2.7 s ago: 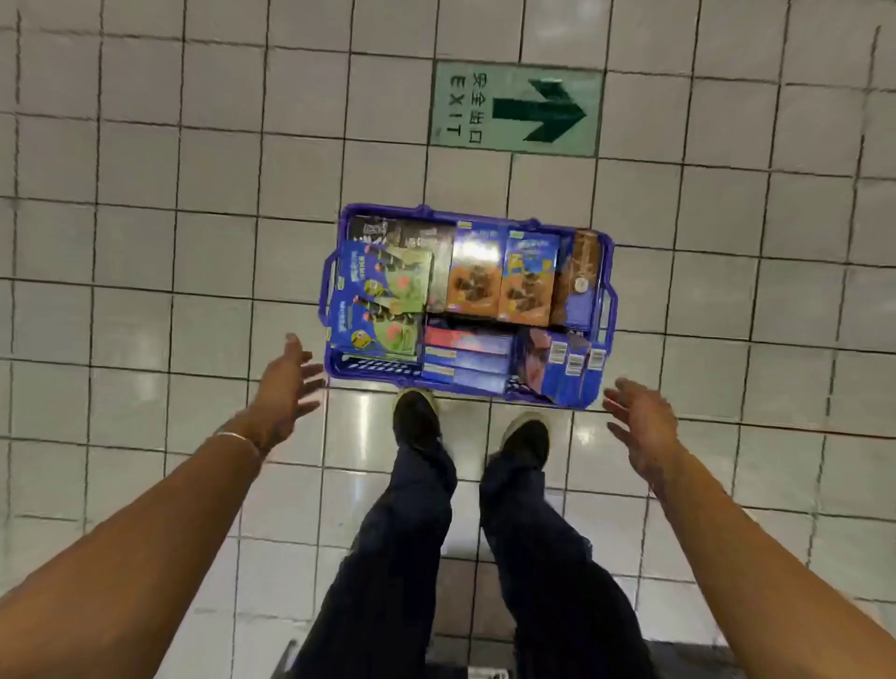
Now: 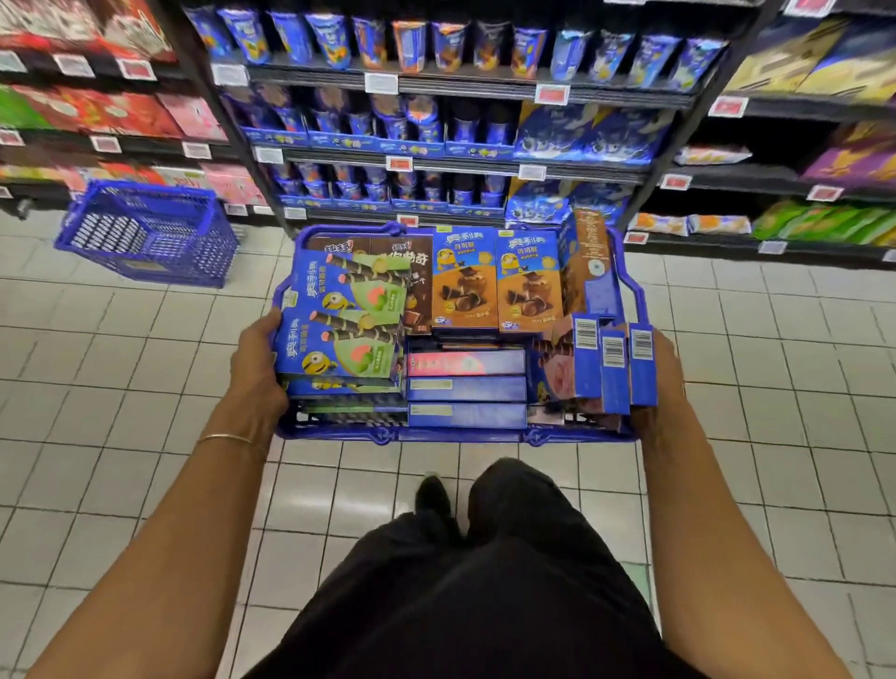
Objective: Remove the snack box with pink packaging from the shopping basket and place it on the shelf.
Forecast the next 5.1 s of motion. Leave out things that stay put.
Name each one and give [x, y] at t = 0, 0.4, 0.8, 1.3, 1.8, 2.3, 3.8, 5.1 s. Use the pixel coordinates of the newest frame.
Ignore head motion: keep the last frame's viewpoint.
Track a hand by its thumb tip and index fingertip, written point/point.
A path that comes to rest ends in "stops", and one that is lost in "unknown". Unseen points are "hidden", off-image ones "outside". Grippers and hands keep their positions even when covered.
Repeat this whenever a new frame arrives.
pink and blue Oreo box, single roll picture: [466, 363] [466, 363] [466, 363] [466, 363] [466, 363] hidden hidden [457, 255]
pink and blue Oreo wafer roll box: [577, 357] [577, 357] [577, 357] [577, 357] [577, 357] [577, 357] [430, 245] [416, 235]
pink and blue Oreo wafer roll box: [613, 368] [613, 368] [613, 368] [613, 368] [613, 368] hidden [443, 243] [431, 230]

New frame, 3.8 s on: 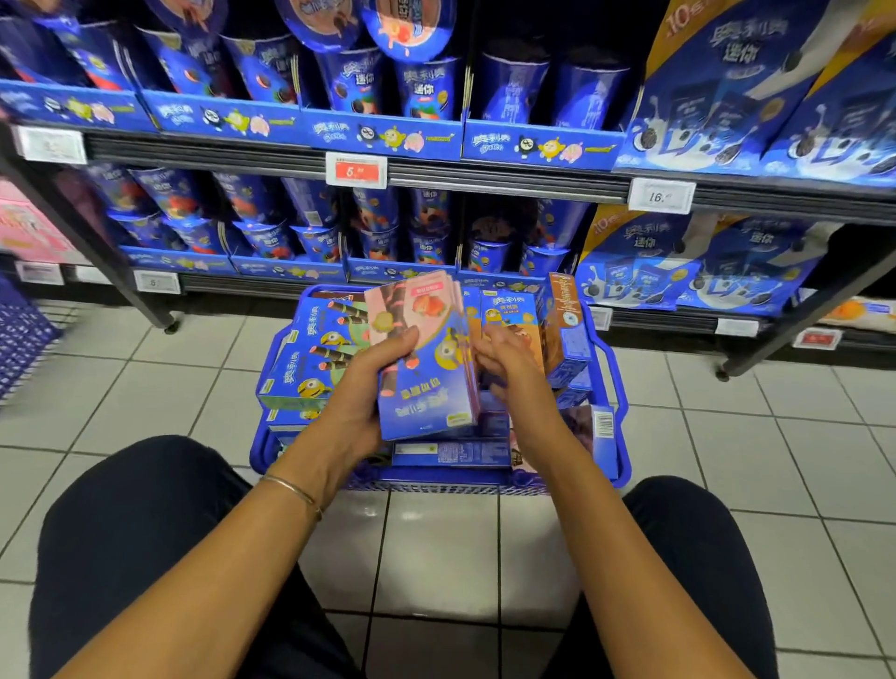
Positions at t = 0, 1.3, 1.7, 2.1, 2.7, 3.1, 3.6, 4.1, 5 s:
pink and blue Oreo box, single roll picture: hidden [495, 380] [541, 320] [464, 279] [415, 257] hidden hidden hidden hidden
pink and blue Oreo wafer roll box: [423, 357] [384, 325] [386, 330] [389, 334] [348, 294] outside hidden hidden hidden
pink and blue Oreo wafer roll box: [463, 350] [426, 313] [431, 317] hidden hidden hidden hidden hidden hidden
left hand: [419, 338]/[416, 366] [374, 303]/[401, 297] [381, 308]/[403, 303] [389, 318]/[394, 333] [356, 236]/[405, 252] outside unknown
right hand: [482, 334]/[469, 325] [497, 383]/[522, 342] [603, 316]/[608, 325] [503, 318]/[488, 291] [437, 253]/[442, 276] unknown

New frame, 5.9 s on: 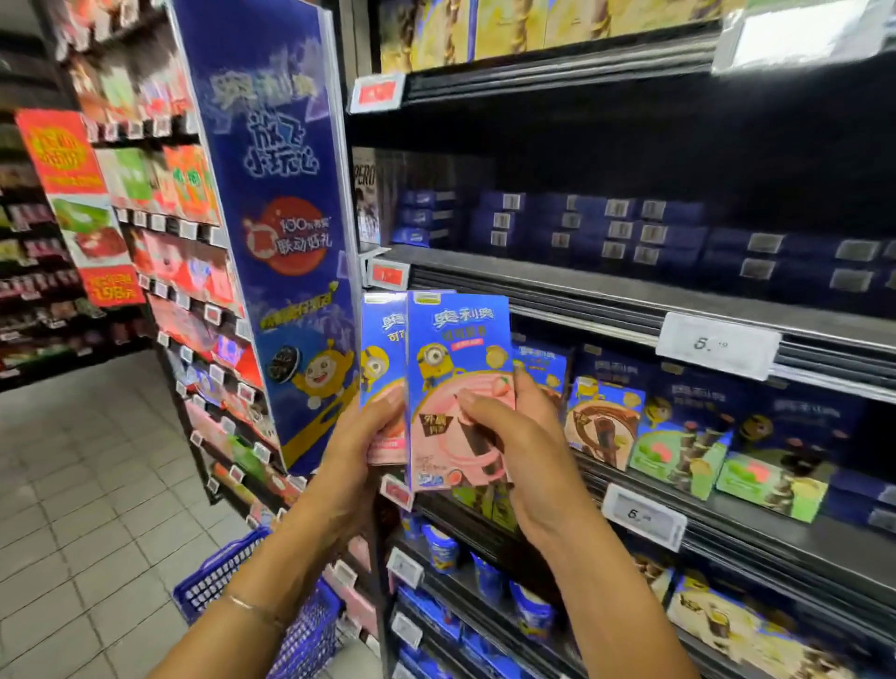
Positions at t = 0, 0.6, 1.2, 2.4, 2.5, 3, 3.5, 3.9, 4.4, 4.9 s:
pink and blue Oreo box, single roll picture: [461, 389] [431, 193] [435, 188] hidden hidden [367, 158] stops
pink and blue Oreo wafer roll box: [388, 375] [365, 220] [382, 204] [465, 203] [500, 192] [510, 208] [504, 206] [507, 204] hidden hidden
pink and blue Oreo wafer roll box: hidden hidden hidden [409, 236] [399, 228] [411, 209] [415, 197] [419, 197] [445, 198] [513, 202]
pink and blue Oreo wafer roll box: hidden hidden hidden hidden hidden hidden hidden hidden [405, 178] [420, 226]
left hand: [409, 393]/[431, 380] [350, 234]/[379, 231] [369, 218]/[393, 213] [380, 220]/[406, 250] [370, 216]/[398, 246] [381, 193]/[410, 220] [385, 183]/[408, 206] [392, 188]/[413, 204] [412, 191]/[421, 202] [403, 225]/[404, 234]
right hand: [462, 402]/[464, 376] [459, 219]/[483, 209] [471, 226]/[479, 239] [472, 195]/[483, 200] [504, 192]/[518, 191] [528, 220]/[529, 231] [524, 229]/[525, 224] [518, 233]/[519, 251] [459, 169]/[464, 195] [522, 196]/[529, 201]

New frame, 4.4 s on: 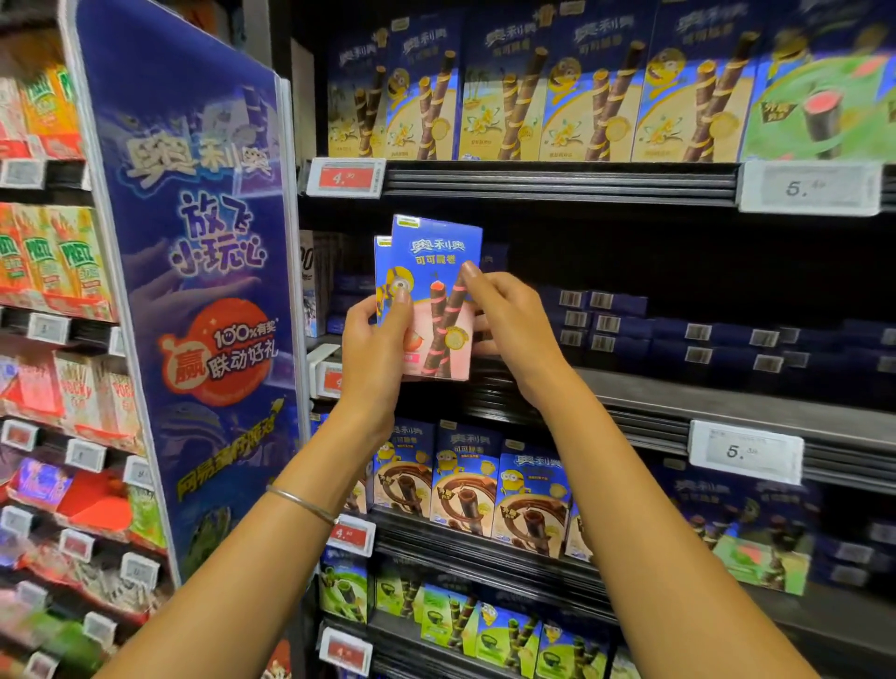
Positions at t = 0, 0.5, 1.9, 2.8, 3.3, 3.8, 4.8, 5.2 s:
pink and blue Oreo box, single roll picture: [431, 279] [431, 279] [431, 279] [437, 288] [423, 287] [417, 288] stops
pink and blue Oreo wafer roll box: [435, 297] [531, 309] stops
pink and blue Oreo wafer roll box: [384, 273] [413, 331] [453, 309] [617, 313] [608, 310] [599, 308] stops
left hand: [399, 289]/[398, 298] [390, 330]/[395, 342] [429, 307]/[440, 314] [491, 290]/[425, 265] [451, 295]/[383, 273] [445, 299]/[384, 279] [433, 309]/[388, 283] [461, 290]/[409, 278]
right hand: [461, 269]/[458, 294] [549, 305]/[550, 309] [581, 298]/[581, 303] [642, 325]/[635, 309] unknown

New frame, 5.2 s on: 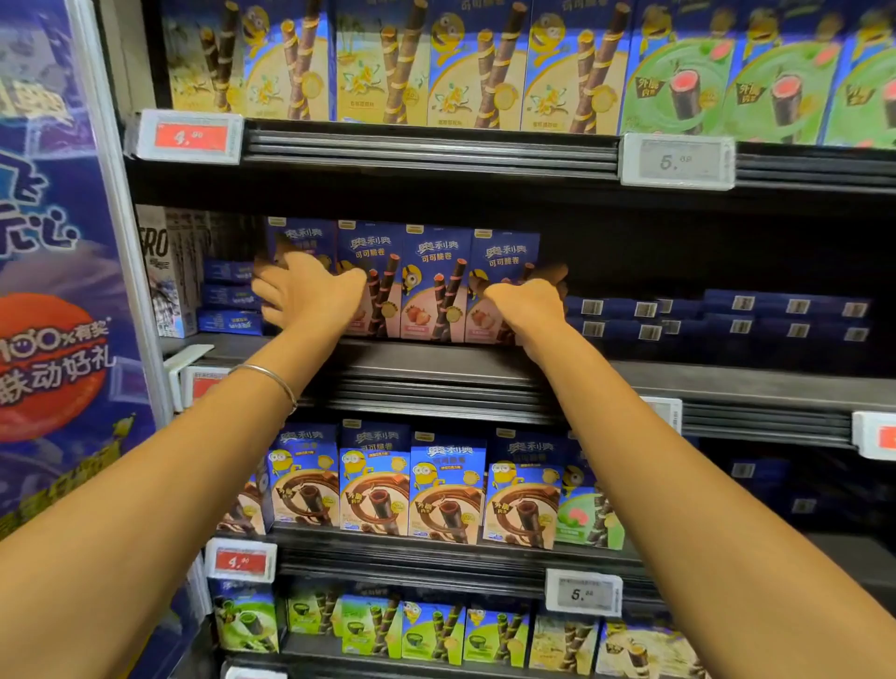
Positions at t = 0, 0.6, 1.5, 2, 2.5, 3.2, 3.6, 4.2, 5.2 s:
left hand: [356, 274]/[295, 263] [501, 515]/[456, 474] outside outside outside outside outside outside outside
right hand: [487, 287]/[502, 292] [657, 490]/[658, 459] outside outside outside outside outside outside outside

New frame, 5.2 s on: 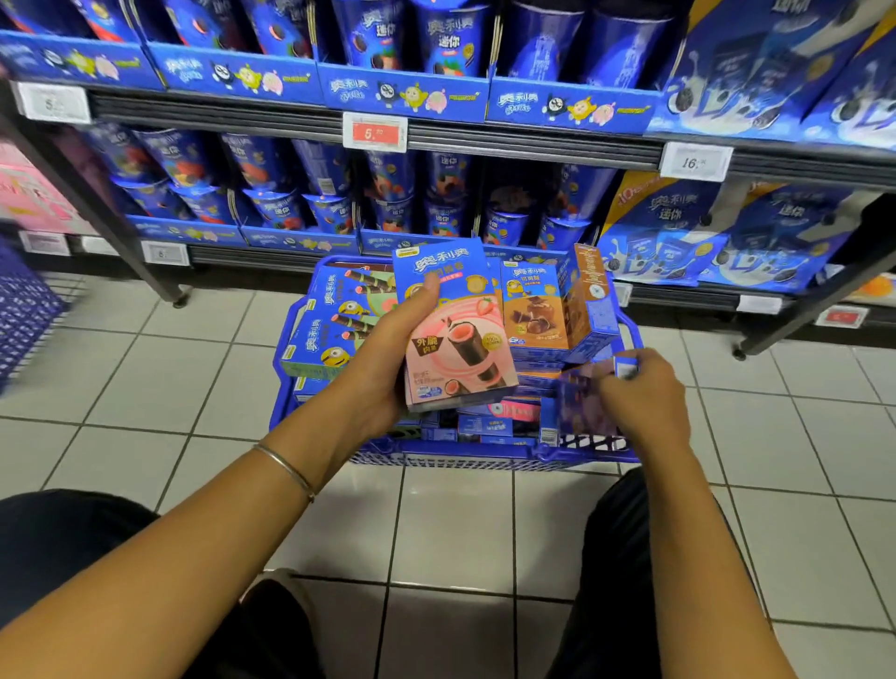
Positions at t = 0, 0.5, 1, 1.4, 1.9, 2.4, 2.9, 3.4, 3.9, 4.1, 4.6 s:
stack of pink and blue Oreo boxes: [409, 301] [393, 319] [344, 282] [216, 177] hidden hidden hidden hidden hidden hidden hidden
pink and blue Oreo box, single roll picture: [456, 322] [442, 326] [377, 294] [257, 193] hidden hidden hidden hidden hidden hidden hidden
pink and blue Oreo wafer roll box: [599, 396] [496, 270] [435, 294] [353, 178] hidden hidden hidden hidden hidden hidden hidden
left hand: [440, 279]/[478, 307] [411, 264]/[466, 288] [390, 245]/[326, 240] [270, 112]/[247, 148] unknown
right hand: [598, 364]/[615, 363] [531, 291]/[526, 266] [446, 322]/[448, 322] [347, 232]/[368, 231] unknown

